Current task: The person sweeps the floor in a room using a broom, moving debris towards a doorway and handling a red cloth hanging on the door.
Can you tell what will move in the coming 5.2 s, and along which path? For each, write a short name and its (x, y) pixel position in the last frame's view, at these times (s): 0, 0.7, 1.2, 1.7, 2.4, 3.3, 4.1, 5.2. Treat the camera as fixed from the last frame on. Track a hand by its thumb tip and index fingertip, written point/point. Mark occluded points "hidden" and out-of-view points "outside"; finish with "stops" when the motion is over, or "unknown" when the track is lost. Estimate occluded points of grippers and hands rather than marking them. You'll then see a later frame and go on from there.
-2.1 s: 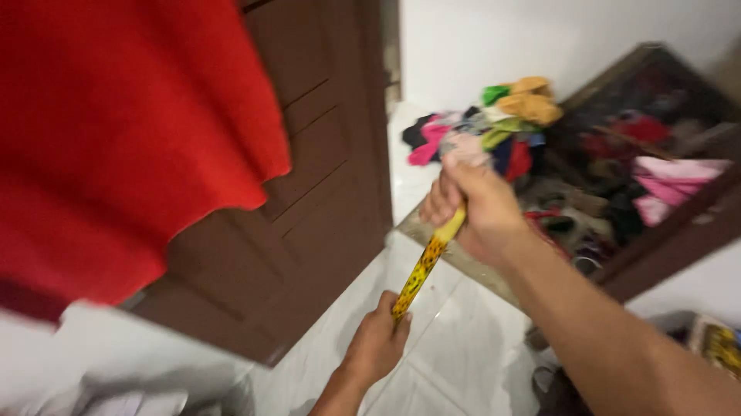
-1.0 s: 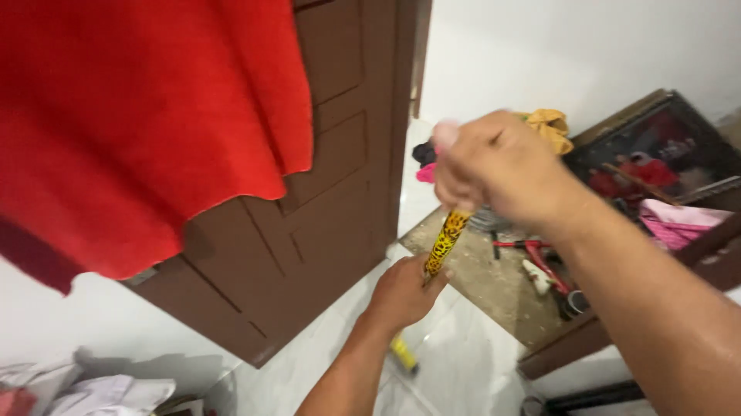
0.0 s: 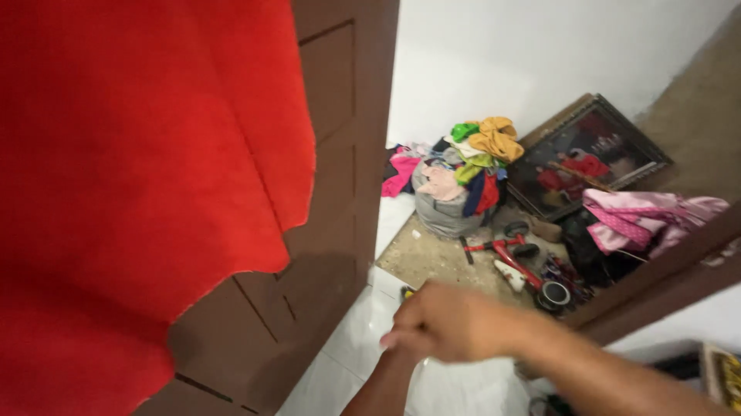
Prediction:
yellow broom with leopard-print handle: (408, 296) (363, 320) (448, 189) (460, 189) (488, 187) (517, 196) (512, 190) (465, 210)
left hand: (449, 300)/(436, 297) (369, 328)/(354, 330) (452, 201)/(442, 196) (462, 211)/(452, 206) (484, 208)/(485, 203) (514, 218)/(500, 215) (498, 209)/(496, 200) (453, 231)/(450, 231)
right hand: (388, 342)/(412, 348) (369, 234)/(391, 253) (467, 137)/(488, 154) (499, 92)/(516, 116) (538, 126)/(550, 144) (588, 95)/(593, 119) (581, 132)/(575, 153) (500, 125)/(511, 155)

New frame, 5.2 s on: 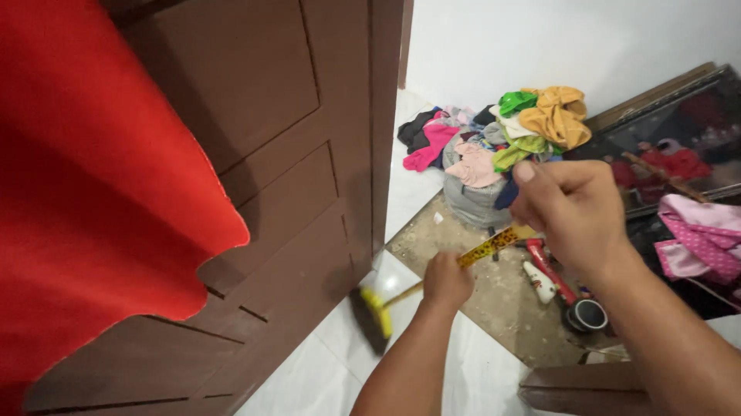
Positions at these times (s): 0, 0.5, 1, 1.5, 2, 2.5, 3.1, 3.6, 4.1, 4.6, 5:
yellow broom with leopard-print handle: (468, 259) (407, 261) (272, 414) (341, 392) outside outside outside outside outside hidden outside
left hand: (463, 266)/(460, 263) (441, 251)/(420, 265) (310, 391)/(288, 399) (396, 369)/(392, 364) outside/(369, 404) outside (542, 402)/(520, 384) outside outside unknown
right hand: (524, 171)/(531, 222) (474, 28)/(522, 133) (251, 322)/(292, 360) outside (343, 401)/outside (440, 404)/outside outside (575, 369)/outside outside unknown

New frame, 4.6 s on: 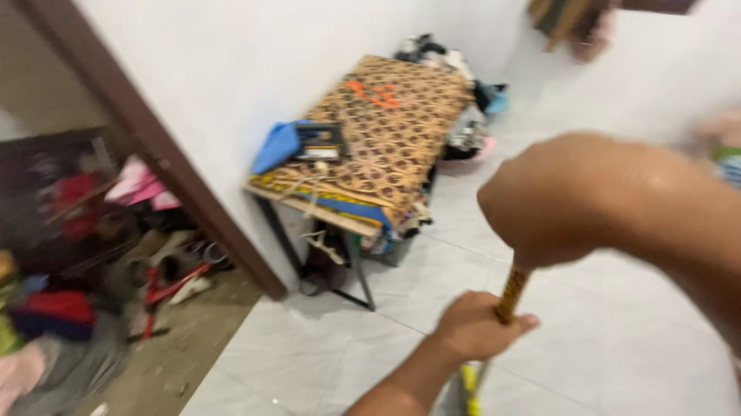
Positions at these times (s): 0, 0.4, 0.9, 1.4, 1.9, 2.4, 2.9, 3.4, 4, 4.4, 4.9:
yellow broom with leopard-print handle: (505, 312) outside (346, 359) (319, 277) (180, 324) (40, 347) outside hidden hidden hidden outside
left hand: (536, 323)/(505, 337) outside/(627, 384) (349, 358)/(344, 357) (360, 285)/(355, 300) (221, 294)/(221, 282) (63, 323)/(65, 336) outside unknown
right hand: (538, 263)/(546, 239) (589, 392)/(595, 390) (386, 378)/(396, 364) (280, 240)/(283, 225) (176, 271)/(178, 268) outside outside unknown

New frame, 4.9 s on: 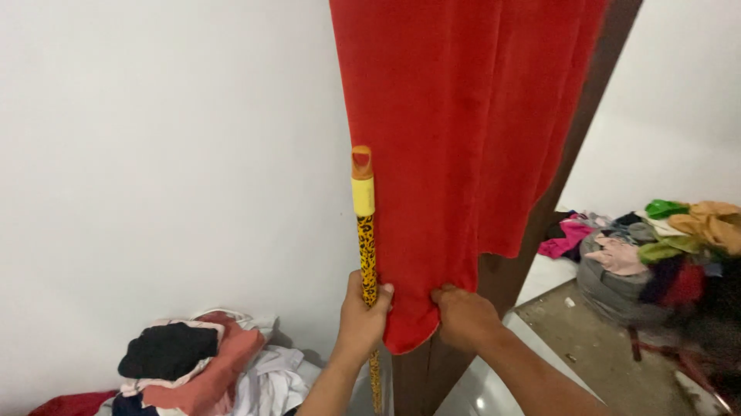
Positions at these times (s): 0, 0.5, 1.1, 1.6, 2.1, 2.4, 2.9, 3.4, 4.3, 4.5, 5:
yellow broom with leopard-print handle: (370, 305) (484, 319) (559, 317) (554, 294) (619, 253) (614, 252) (570, 250) (557, 205) (542, 216) (529, 220) (536, 232)
brown panelled door: (498, 283) (583, 239) (713, 226) (727, 227) (721, 230) stops
large red cloth: (463, 150) outside outside outside outside hidden hidden hidden hidden hidden hidden
left hand: (388, 285)/(379, 283) (502, 307)/(500, 291) (588, 305)/(573, 325) (582, 288)/(565, 299) (629, 280)/(599, 282) (612, 288)/(582, 287) (561, 271)/(551, 259) (557, 232)/(551, 232) (535, 226)/(536, 230) (524, 243)/(523, 248) (528, 246)/(525, 246)
right hand: (450, 322)/(436, 298) (615, 346)/(645, 323) outside outside (718, 124)/(662, 149) (649, 146)/(647, 168) (580, 177)/(591, 194) (580, 136)/(589, 155) (530, 148)/(541, 160) (532, 161)/(543, 171) (525, 163)/(542, 174)

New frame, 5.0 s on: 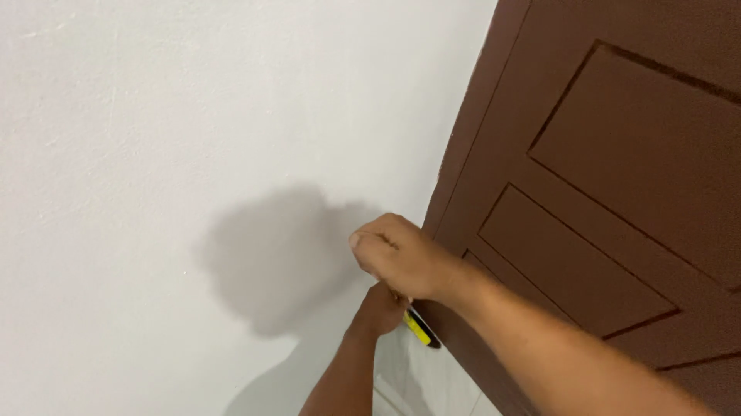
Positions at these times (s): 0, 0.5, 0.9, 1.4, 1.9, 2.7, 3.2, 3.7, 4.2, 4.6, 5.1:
yellow broom with leopard-print handle: (408, 310) (410, 315) (429, 306) (401, 294) (369, 328) (387, 333) (341, 297) (317, 336) (414, 317) (371, 311) (426, 311)
left hand: (410, 292)/(408, 287) (409, 297)/(412, 292) (421, 287)/(422, 278) (411, 302)/(401, 306) (366, 303)/(371, 300) (371, 307)/(377, 291) (364, 305)/(357, 292) (339, 348)/(339, 343) (404, 294)/(399, 270) (386, 329)/(376, 327) (398, 271)/(411, 267)
right hand: (361, 242)/(389, 265) (359, 249)/(389, 272) (364, 238)/(393, 260) (374, 231)/(411, 269) (303, 277)/(342, 300) (273, 298)/(311, 305) (261, 246)/(313, 271) (262, 277)/(309, 301) (310, 292)/(349, 298) (350, 231)/(394, 262) (320, 267)/(353, 277)

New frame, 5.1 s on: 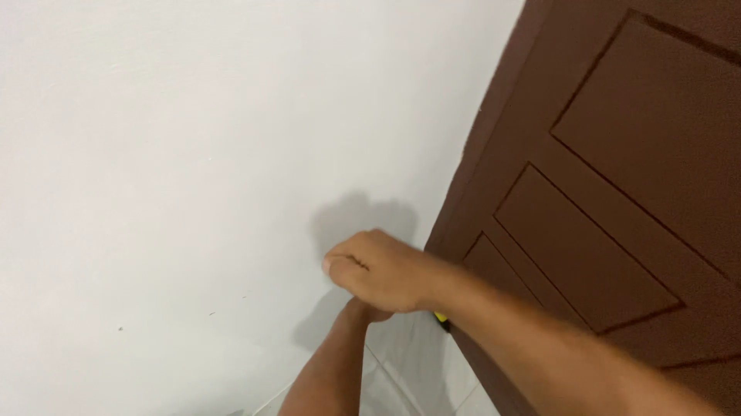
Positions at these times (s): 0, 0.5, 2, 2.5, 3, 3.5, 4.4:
yellow broom with leopard-print handle: (440, 317) (337, 341) outside outside outside outside outside
left hand: (411, 271)/(424, 267) (358, 340)/(356, 336) outside outside outside outside outside
right hand: (335, 267)/(369, 280) (287, 297)/(317, 325) outside outside outside outside outside

